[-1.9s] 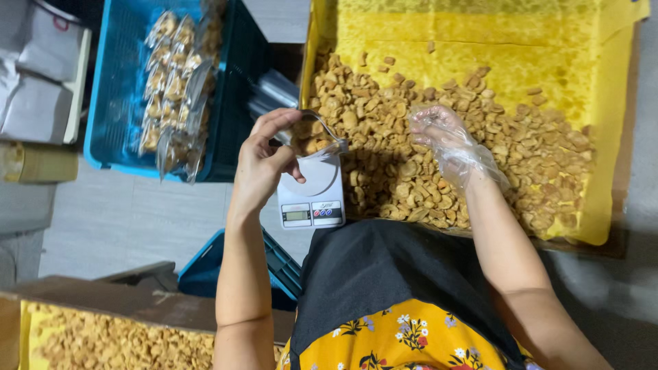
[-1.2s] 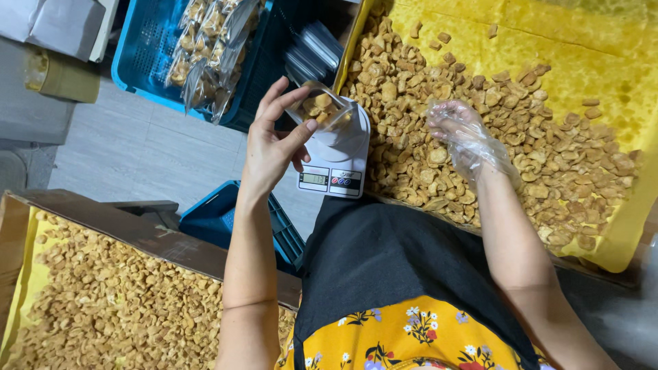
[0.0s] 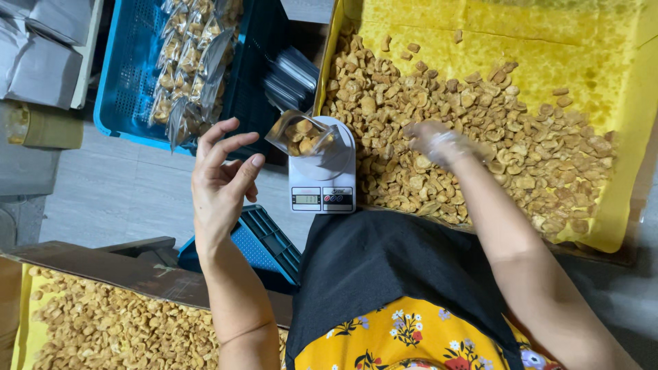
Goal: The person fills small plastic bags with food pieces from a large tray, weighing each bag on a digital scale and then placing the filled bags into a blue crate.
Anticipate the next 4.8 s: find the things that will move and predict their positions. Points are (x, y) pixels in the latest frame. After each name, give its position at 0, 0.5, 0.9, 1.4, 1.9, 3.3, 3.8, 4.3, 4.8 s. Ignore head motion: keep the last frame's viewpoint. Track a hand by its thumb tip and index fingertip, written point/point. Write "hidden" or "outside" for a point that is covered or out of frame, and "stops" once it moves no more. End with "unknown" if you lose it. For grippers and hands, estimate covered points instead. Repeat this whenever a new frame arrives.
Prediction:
clear plastic pouch with silver back: (307, 139) (307, 139) (307, 139) (314, 140) (357, 75) (443, 95) (392, 92) (405, 99) (391, 78)
golden snack piece: hidden (387, 114) (312, 120) hidden hidden hidden hidden hidden hidden
left hand: (260, 158)/(253, 140) (256, 160)/(250, 141) (261, 166)/(253, 142) (312, 163)/(298, 159) (302, 24)/(289, 38) (443, 162)/(420, 98) (407, 135)/(376, 96) (410, 141)/(382, 88) (403, 129)/(370, 82)
right hand: (411, 146)/(408, 138) (391, 120)/(377, 104) (311, 132)/(300, 116) (382, 131)/(376, 126) (407, 111)/(393, 101) (475, 138)/(467, 111) (427, 160)/(418, 159) (444, 94)/(451, 53) (478, 132)/(480, 132)

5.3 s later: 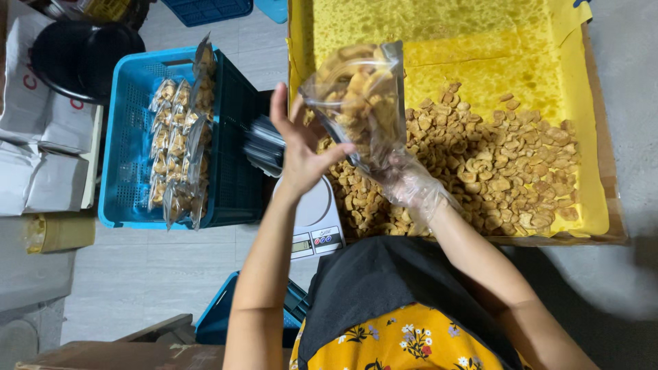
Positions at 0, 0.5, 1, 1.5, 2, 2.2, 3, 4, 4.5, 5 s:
clear plastic pouch with silver back: (360, 103) (348, 133) (361, 202) (354, 205) (348, 203) (348, 203) (332, 216) (208, 166) (196, 157) (173, 160)
left hand: (355, 156)/(288, 86) (321, 108)/(315, 108) (343, 166)/(333, 170) (331, 160)/(321, 163) (334, 148)/(331, 141) (346, 146)/(339, 141) (276, 190)/(263, 179) (178, 182)/(167, 168) (156, 178)/(152, 173) (252, 146)/(245, 155)
right hand: (383, 155)/(375, 142) (393, 180)/(380, 170) (351, 155)/(348, 145) (353, 153)/(341, 141) (361, 150)/(355, 150) (357, 148)/(357, 154) (317, 161)/(316, 164) (180, 154)/(169, 152) (218, 122)/(193, 120) (315, 146)/(310, 144)

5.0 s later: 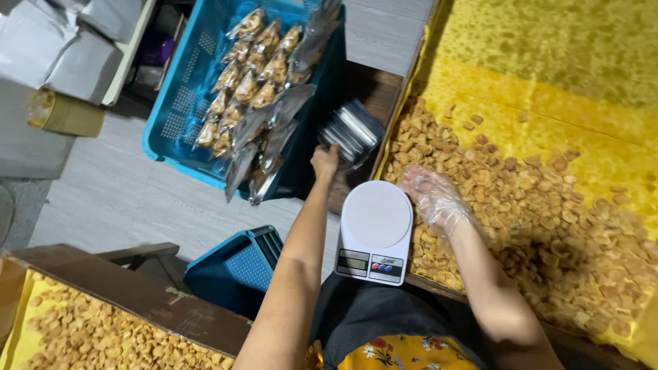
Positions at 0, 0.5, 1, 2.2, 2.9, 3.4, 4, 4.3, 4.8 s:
clear plastic pouch with silver back: hidden (370, 141) (467, 165) (480, 181) (496, 183) (496, 202) (489, 212) (477, 212) (483, 204)
left hand: (340, 139)/(324, 143) (370, 165)/(371, 165) (461, 213)/(455, 211) (474, 212)/(489, 201) (462, 206)/(478, 170) (439, 179)/(433, 173) (448, 169)/(445, 170) (448, 171)/(441, 173) (448, 172)/(440, 179)
right hand: (418, 176)/(411, 170) (439, 191)/(435, 177) (471, 222)/(464, 217) (486, 210)/(483, 219) (509, 196)/(510, 185) (549, 233)/(545, 223) (528, 257)/(518, 246) (515, 251)/(509, 256) (522, 244)/(511, 235)

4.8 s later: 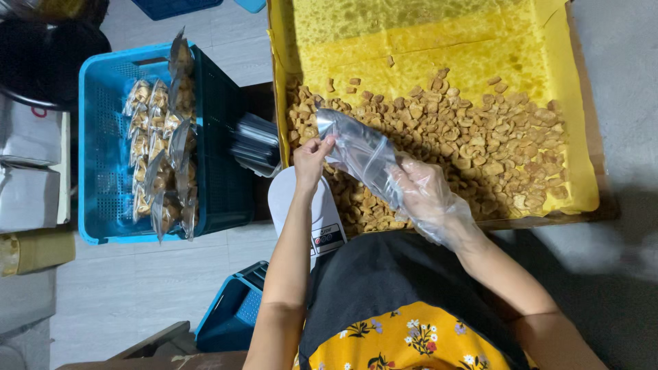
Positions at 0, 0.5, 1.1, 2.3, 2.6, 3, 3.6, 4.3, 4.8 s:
clear plastic pouch with silver back: (363, 152) (366, 147) (381, 144) (312, 135) (315, 136) (332, 130) (390, 123) (359, 131) (342, 135)
left hand: (331, 139)/(332, 148) (319, 134)/(320, 134) (333, 140)/(341, 136) (296, 153)/(306, 120) (294, 156)/(301, 120) (314, 150)/(325, 112) (393, 138)/(377, 107) (341, 147)/(348, 110) (326, 150)/(330, 115)
right hand: (392, 171)/(383, 168) (395, 181)/(393, 183) (407, 149)/(401, 145) (374, 141)/(364, 108) (375, 146)/(371, 129) (386, 159)/(382, 153) (433, 61)/(428, 40) (456, 104)/(468, 109) (400, 169)/(386, 139)

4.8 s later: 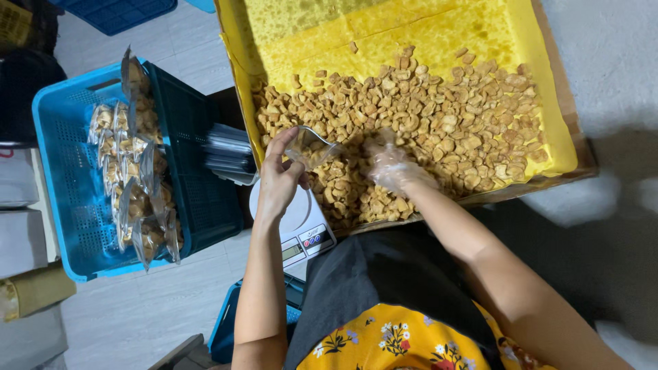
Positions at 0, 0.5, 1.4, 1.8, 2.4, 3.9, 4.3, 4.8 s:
clear plastic pouch with silver back: (313, 150) (317, 146) (361, 124) (342, 124) (335, 130) (349, 132) (357, 133) (350, 144)
handful of golden snack pieces: hidden hidden hidden hidden hidden (407, 150) (360, 118) hidden
left hand: (298, 168)/(297, 131) (303, 167)/(298, 124) (367, 136)/(357, 100) (326, 132)/(329, 106) (327, 146)/(329, 99) (340, 148)/(340, 110) (356, 145)/(351, 108) (336, 160)/(345, 128)
right hand: (381, 174)/(364, 144) (380, 157)/(377, 132) (364, 78)/(360, 85) (375, 198)/(369, 158) (403, 108)/(394, 117) (395, 160)/(397, 143) (361, 114)/(349, 100) (401, 74)/(390, 64)

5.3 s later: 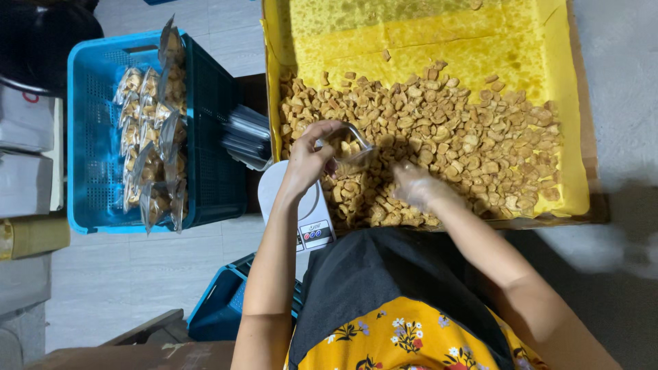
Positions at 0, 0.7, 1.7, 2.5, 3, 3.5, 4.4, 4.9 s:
clear plastic pouch with silver back: (347, 150) (362, 142) (238, 187) (231, 190) (259, 136) (308, 87) (331, 203) (333, 198)
left hand: (329, 150)/(340, 125) (353, 142)/(358, 116) (221, 199)/(213, 172) (227, 213)/(190, 181) (224, 118)/(219, 124) (266, 41)/(269, 23) (317, 167)/(301, 164) (308, 153)/(298, 157)
right hand: (397, 192)/(394, 172) (381, 134)/(368, 110) (322, 164)/(318, 149) (335, 155)/(332, 140) (330, 184)/(329, 174) (350, 140)/(338, 139) (334, 163)/(327, 143) (336, 143)/(334, 132)

